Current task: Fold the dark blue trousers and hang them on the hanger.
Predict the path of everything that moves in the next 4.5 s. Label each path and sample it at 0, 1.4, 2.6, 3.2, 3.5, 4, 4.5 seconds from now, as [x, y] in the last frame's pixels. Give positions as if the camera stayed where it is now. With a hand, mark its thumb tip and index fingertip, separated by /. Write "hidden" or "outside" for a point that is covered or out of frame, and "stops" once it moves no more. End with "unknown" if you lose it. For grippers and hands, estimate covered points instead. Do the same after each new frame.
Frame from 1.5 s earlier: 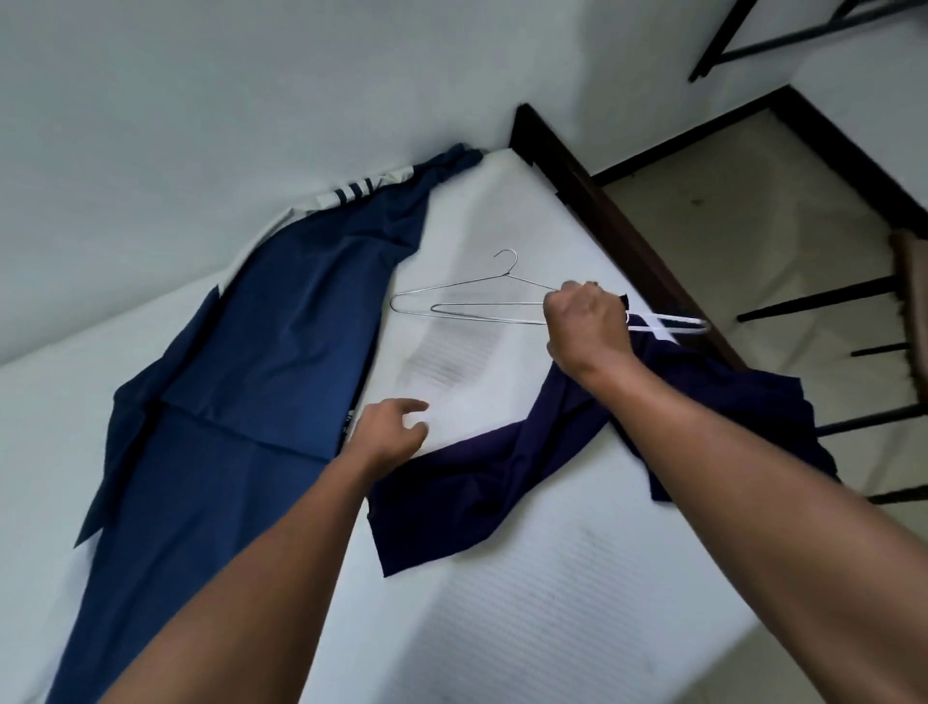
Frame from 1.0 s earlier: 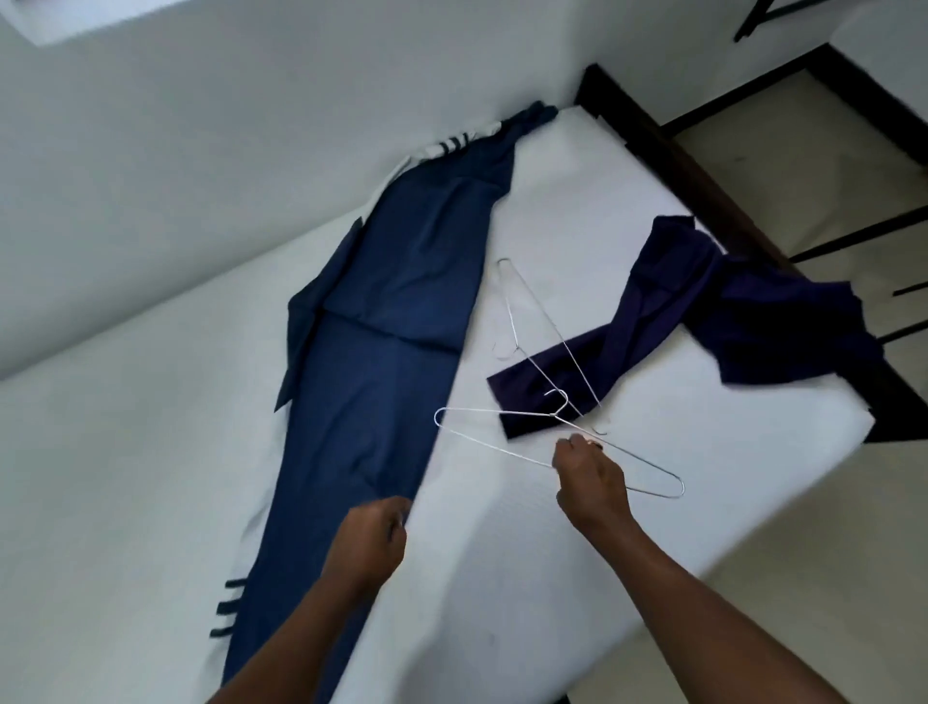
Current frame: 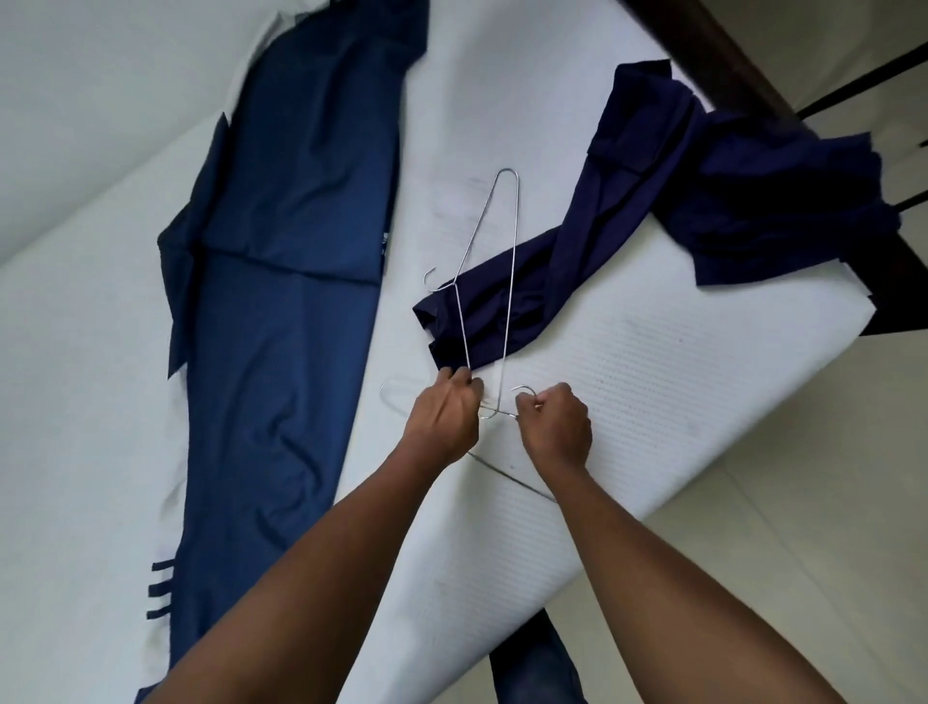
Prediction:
navy track trousers with white stripes: [287, 269] [240, 398] [189, 461] [188, 440] [188, 352] [306, 261] [305, 255]
silver wire hanger: [508, 443] [230, 638] outside [386, 542] stops
silver wire hanger: [487, 287] [493, 133] stops
left hand: [457, 406]/[470, 396] outside/[133, 694] outside [167, 647]/[174, 634] [162, 575]/[158, 561] [257, 272]/[245, 283] [253, 277]/[247, 236]
right hand: [523, 396]/[535, 406] [263, 588]/[259, 595] outside [228, 686]/[254, 665] [235, 587]/[253, 590] [303, 277]/[319, 292] [301, 273]/[302, 254]

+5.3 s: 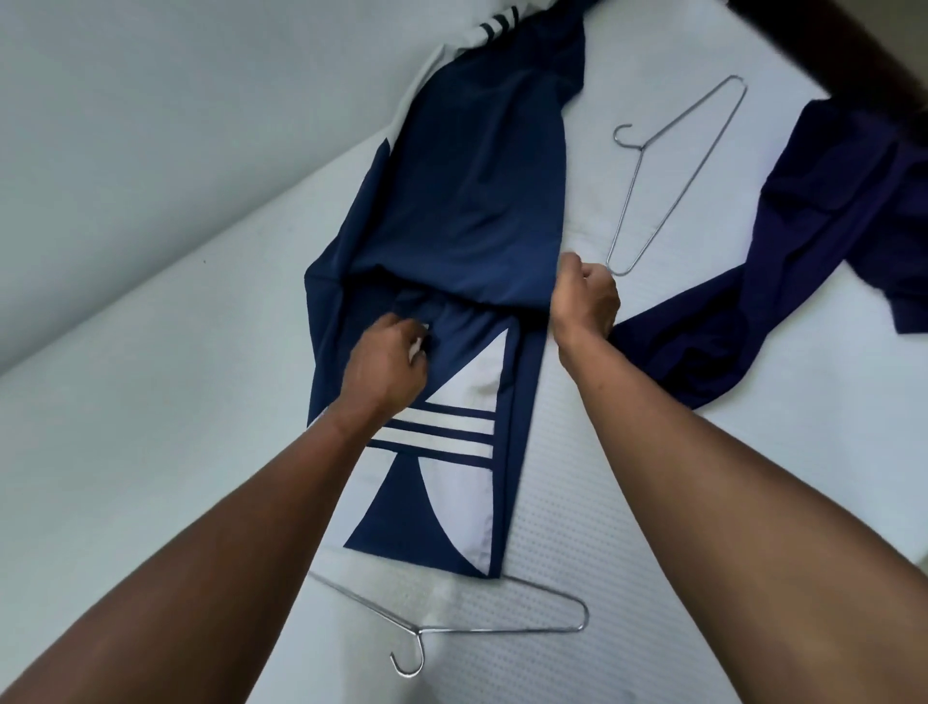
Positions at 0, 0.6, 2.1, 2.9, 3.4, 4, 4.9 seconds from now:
navy track trousers with white stripes: [450, 290] [440, 276] [443, 320] [437, 343] [419, 369] [407, 408] [414, 438]
silver wire hanger: [435, 607] [435, 607] [435, 607] [435, 607] [418, 607] [368, 604] [411, 628]
left hand: [414, 349]/[423, 332] [443, 367]/[431, 338] [388, 315]/[360, 288] [323, 533]/[351, 523] [368, 606]/[372, 626] [334, 629]/[350, 618] [376, 676]/[374, 690]
right hand: [570, 254]/[560, 282] [510, 205]/[525, 250] [460, 419]/[467, 436] [471, 453]/[512, 419] [437, 525]/[476, 508] [401, 651]/[415, 629] [485, 680]/[474, 694]

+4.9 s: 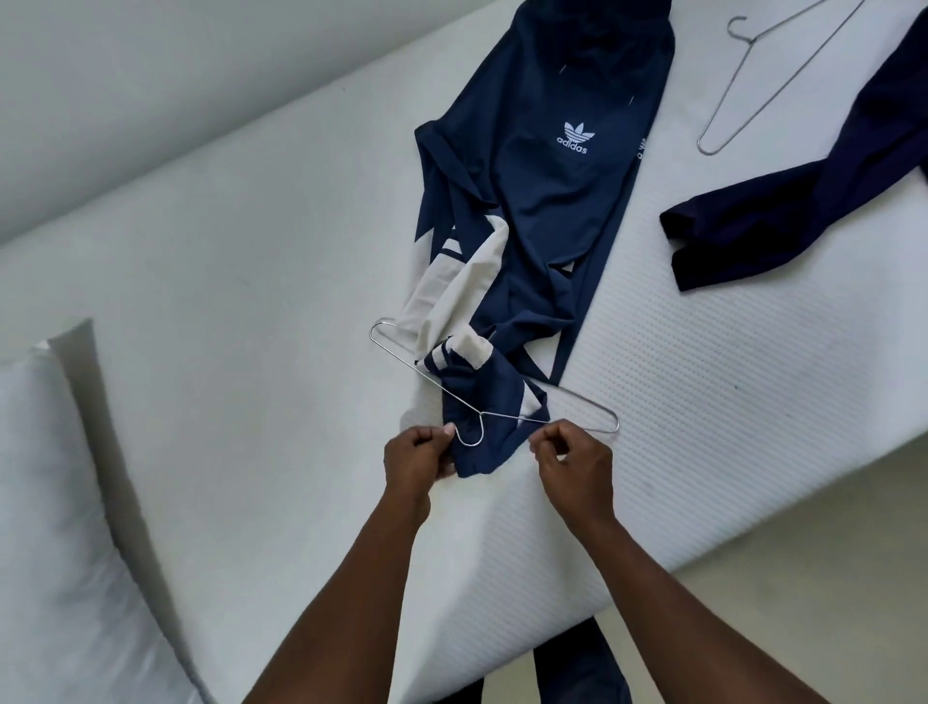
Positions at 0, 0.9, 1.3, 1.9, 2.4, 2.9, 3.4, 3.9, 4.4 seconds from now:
navy track trousers with white stripes: [529, 225] [507, 283] [504, 290] [486, 303] [482, 307] [482, 314] [489, 315] [491, 312] [489, 328]
left hand: [453, 432]/[449, 444] [454, 467]/[439, 469] [438, 464]/[431, 478] [370, 510]/[361, 543] [365, 489]/[355, 488] [350, 522]/[323, 524] [385, 427]/[385, 439] [406, 450]/[397, 441] [365, 533]/[363, 521]
right hand: [542, 442]/[535, 446] [524, 471]/[536, 461] [473, 429]/[471, 440] [511, 456]/[533, 458] [438, 536]/[446, 539] [499, 468]/[505, 490] [560, 380]/[556, 399] [552, 393]/[560, 401] [473, 522]/[482, 533]

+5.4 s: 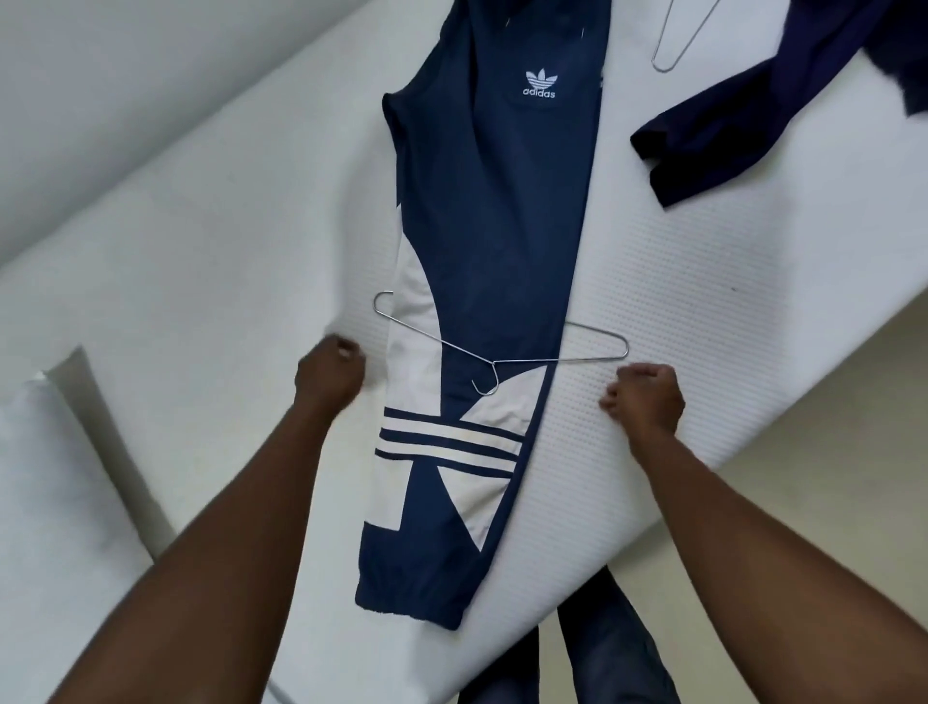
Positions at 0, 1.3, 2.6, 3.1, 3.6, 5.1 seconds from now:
silver wire hanger: [499, 338] [480, 340] hidden hidden hidden hidden
left hand: [358, 358]/[358, 360] [369, 415]/[361, 421] unknown
right hand: [624, 372]/[628, 372] [465, 402]/[470, 390] unknown

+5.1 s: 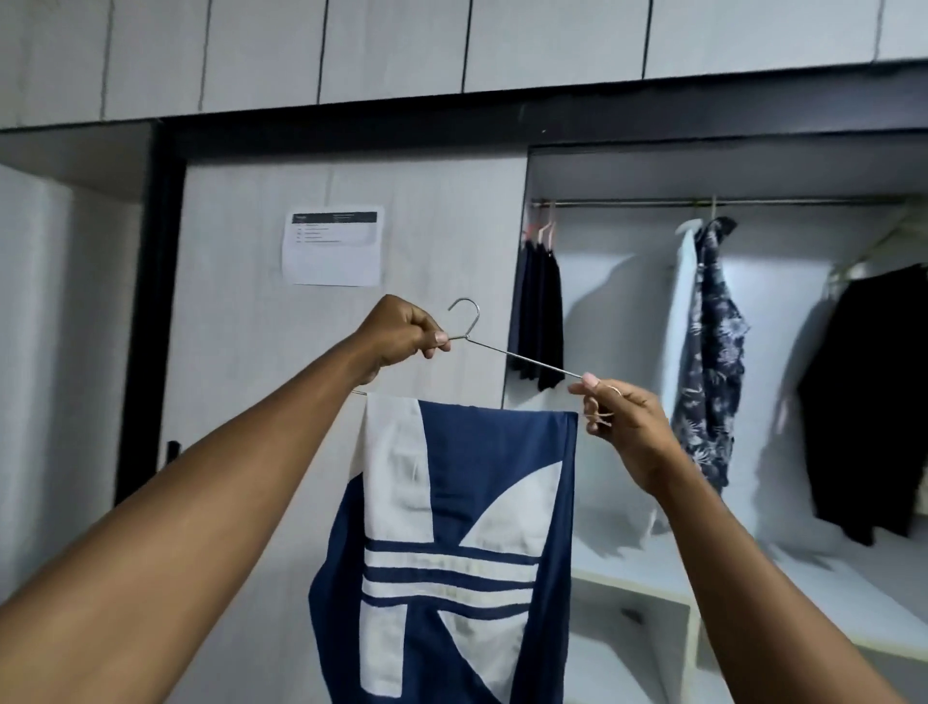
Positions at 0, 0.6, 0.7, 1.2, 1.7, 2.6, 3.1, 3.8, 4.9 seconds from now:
navy track trousers with white stripes: [457, 559] [727, 475] [782, 476] outside [870, 378] [879, 347] [889, 344] [879, 373] [906, 385]
silver wire hanger: [471, 377] [696, 345] [750, 342] [908, 305] [897, 252] [896, 238] [902, 234] [897, 252] hidden
left hand: [439, 340]/[440, 350] [666, 323]/[665, 329] [714, 319]/[715, 324] [851, 287]/[852, 289] [847, 274]/[846, 268] [896, 300]/[871, 274] [906, 296]/[884, 275] [886, 326]/[872, 311] [865, 552]/[833, 522]
right hand: [585, 380]/[572, 394] [806, 338]/[783, 347] [864, 331]/[839, 342] outside outside outside outside outside [883, 552]/[902, 518]

